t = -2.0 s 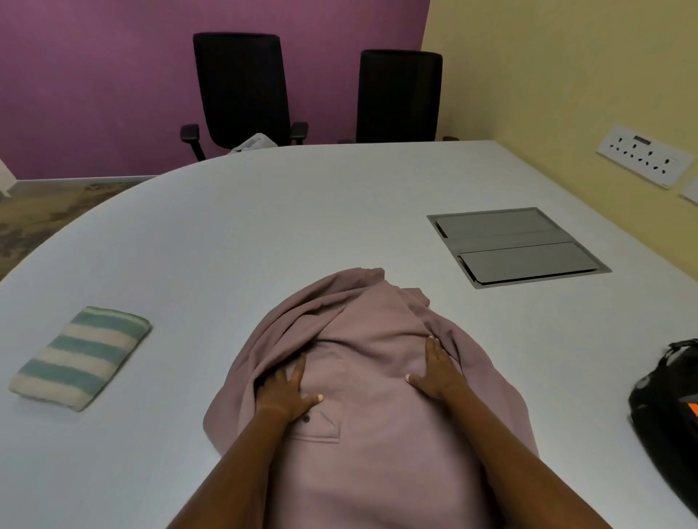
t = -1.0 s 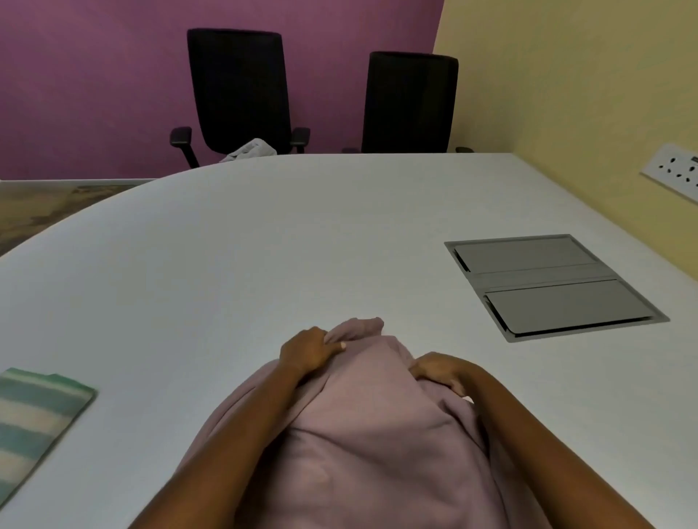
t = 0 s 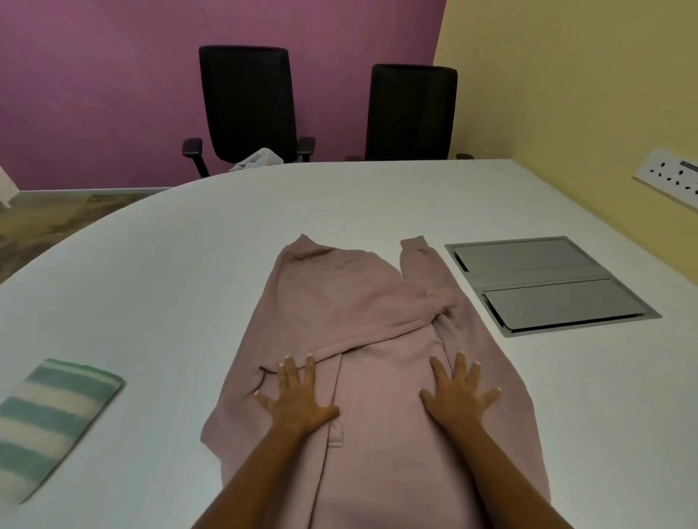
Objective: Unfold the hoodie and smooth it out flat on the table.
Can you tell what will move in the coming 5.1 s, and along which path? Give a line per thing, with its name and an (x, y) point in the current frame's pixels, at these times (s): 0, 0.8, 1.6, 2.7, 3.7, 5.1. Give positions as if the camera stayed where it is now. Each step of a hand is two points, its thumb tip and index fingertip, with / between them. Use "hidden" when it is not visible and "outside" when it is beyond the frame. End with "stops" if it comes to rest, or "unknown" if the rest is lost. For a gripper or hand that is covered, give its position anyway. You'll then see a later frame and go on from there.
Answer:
dusty pink hoodie sweatshirt: (373, 387) (354, 407) (337, 408) (314, 416) (292, 407) (335, 388)
left hand: (339, 403)/(307, 353) (318, 375)/(278, 361) (336, 380)/(326, 382) (241, 331)/(231, 319) (336, 298)/(342, 310) (273, 339)/(267, 342)
right hand: (419, 385)/(434, 354) (475, 353)/(466, 321) (442, 371)/(439, 383) (307, 470)/(309, 482) (327, 295)/(329, 298) (420, 345)/(427, 326)

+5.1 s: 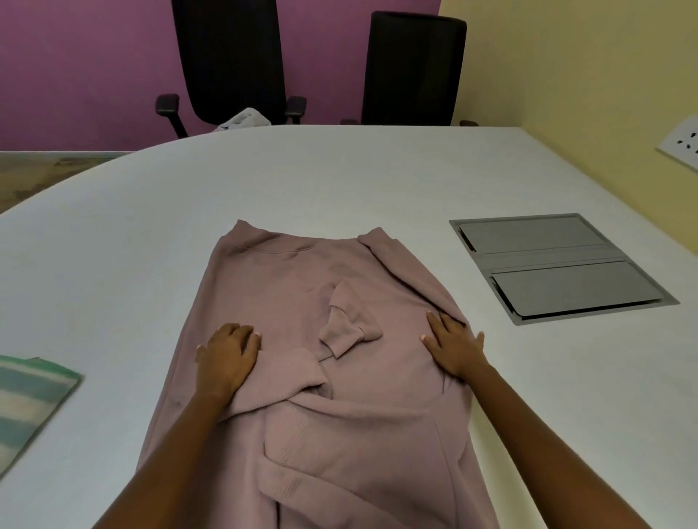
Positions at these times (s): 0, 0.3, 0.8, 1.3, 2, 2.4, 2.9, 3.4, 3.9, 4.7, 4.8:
dusty pink hoodie sweatshirt: (327, 382) (317, 396) (323, 422) (373, 458) (365, 486) (415, 445) (422, 432) (426, 455) (419, 460) (413, 457) (416, 451)
left hand: (256, 329)/(250, 330) (268, 372)/(252, 352) (278, 507)/(246, 454) outside/(169, 486) outside/(203, 502) outside/(280, 458) outside/(274, 522) (268, 483)/(258, 440) (200, 437)/(217, 451) (223, 447)/(220, 415) (249, 442)/(241, 407)
right hand: (423, 333)/(430, 312) (354, 412)/(355, 388) (411, 454)/(414, 443) outside outside/(392, 512) (474, 528)/(496, 475) (456, 495)/(476, 456) (315, 486)/(347, 440) (299, 501)/(295, 502) (329, 491)/(331, 515) (357, 440)/(347, 465)

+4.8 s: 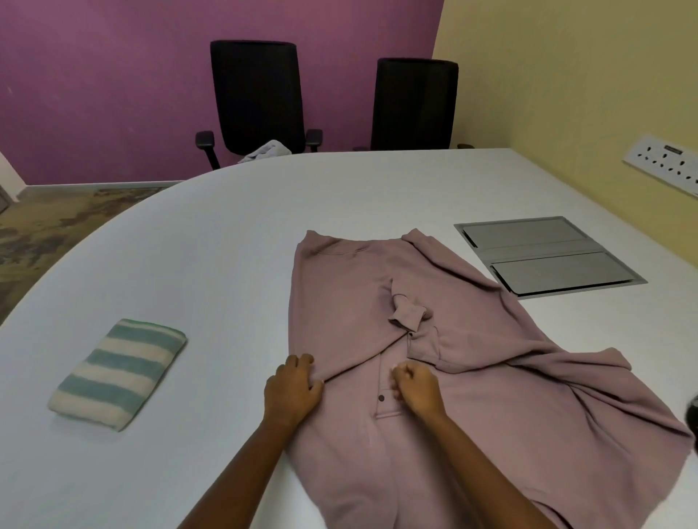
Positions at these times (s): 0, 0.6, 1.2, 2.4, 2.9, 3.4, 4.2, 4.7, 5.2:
dusty pink hoodie sweatshirt: (442, 373) (424, 362) (417, 361) (407, 348) (418, 359) (445, 377) (439, 400) (400, 421) (390, 420)
left hand: (321, 372)/(311, 352) (337, 340)/(331, 342) (314, 328)/(304, 337) (315, 294)/(301, 285) (301, 338)/(300, 360) (285, 411)/(276, 440) (266, 422)/(259, 444) (216, 430)/(203, 417) (319, 480)/(301, 434)
right hand: (397, 371)/(392, 386) (406, 290)/(406, 299) (397, 274)/(393, 277) (341, 277)/(347, 263) (355, 348)/(361, 327) (380, 429)/(378, 406) outside/(396, 470) outside (413, 504)/(428, 473)

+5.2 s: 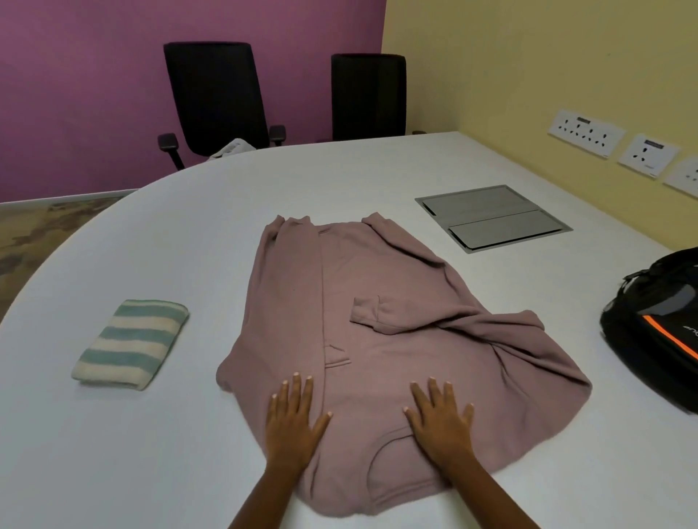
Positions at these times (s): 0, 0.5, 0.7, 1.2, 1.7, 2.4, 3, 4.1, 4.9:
dusty pink hoodie sweatshirt: (376, 347) (363, 350) (364, 352) (369, 352) (376, 347) (357, 347) (344, 348) (347, 357) (328, 354)
left hand: (324, 399)/(304, 371) (303, 393)/(273, 373) (323, 392)/(299, 363) (358, 356)/(361, 354) (348, 293)/(382, 300) (273, 293)/(225, 272) (379, 386)/(399, 399) (257, 287)/(251, 282) (206, 361)/(184, 394)
right hand: (400, 399)/(410, 384) (421, 415)/(414, 412) (470, 375)/(464, 371) (500, 337)/(500, 331) (389, 366)/(390, 363) (433, 407)/(415, 381) (434, 360)/(429, 357) (436, 350)/(427, 354) (383, 436)/(378, 424)

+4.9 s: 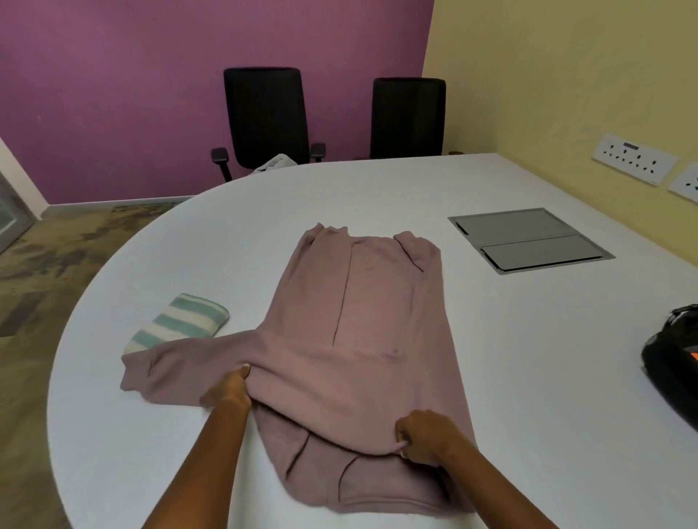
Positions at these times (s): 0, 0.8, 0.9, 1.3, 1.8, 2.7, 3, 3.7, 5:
dusty pink hoodie sweatshirt: (354, 360) (348, 362) (347, 362) (347, 360) (358, 347) (405, 315) (414, 315) (401, 305) (393, 280)
left hand: (244, 355)/(222, 384) (218, 310)/(218, 301) (219, 299)/(225, 289) (218, 276)/(222, 267) (265, 221)/(277, 210) (348, 221)/(363, 212) (371, 218)/(378, 213) (371, 228)/(374, 226) (389, 237)/(395, 237)
right hand: (403, 443)/(399, 432) (389, 454)/(369, 439) (376, 453)/(364, 448) (398, 447)/(382, 427) (401, 370)/(393, 351) (522, 374)/(525, 371) (508, 355)/(505, 348) (458, 303)/(456, 310) (457, 249)/(454, 243)

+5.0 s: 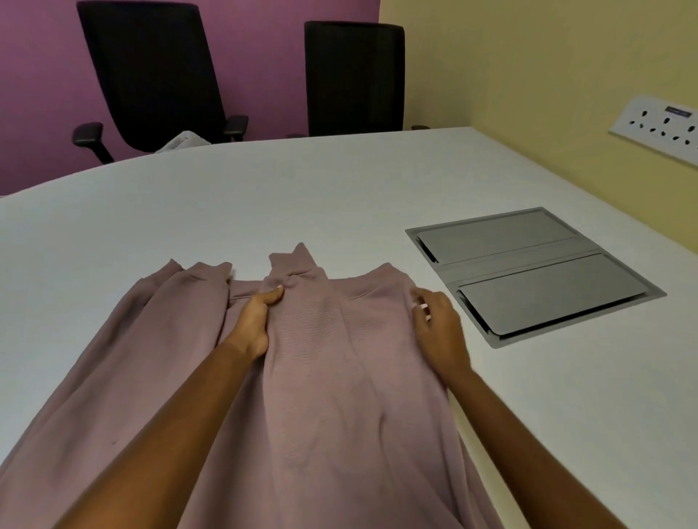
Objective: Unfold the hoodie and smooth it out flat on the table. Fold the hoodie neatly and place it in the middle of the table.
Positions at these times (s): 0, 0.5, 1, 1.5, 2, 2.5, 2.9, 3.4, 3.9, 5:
dusty pink hoodie sweatshirt: (262, 436) (266, 444) (256, 487) outside outside outside outside outside outside outside
left hand: (290, 289)/(302, 289) (304, 252)/(319, 250) (313, 319)/(298, 304) (336, 516)/(323, 481) outside outside outside outside outside outside
right hand: (418, 308)/(412, 292) (387, 404)/(381, 409) (441, 485)/(447, 472) outside/(464, 521) outside outside outside outside outside outside

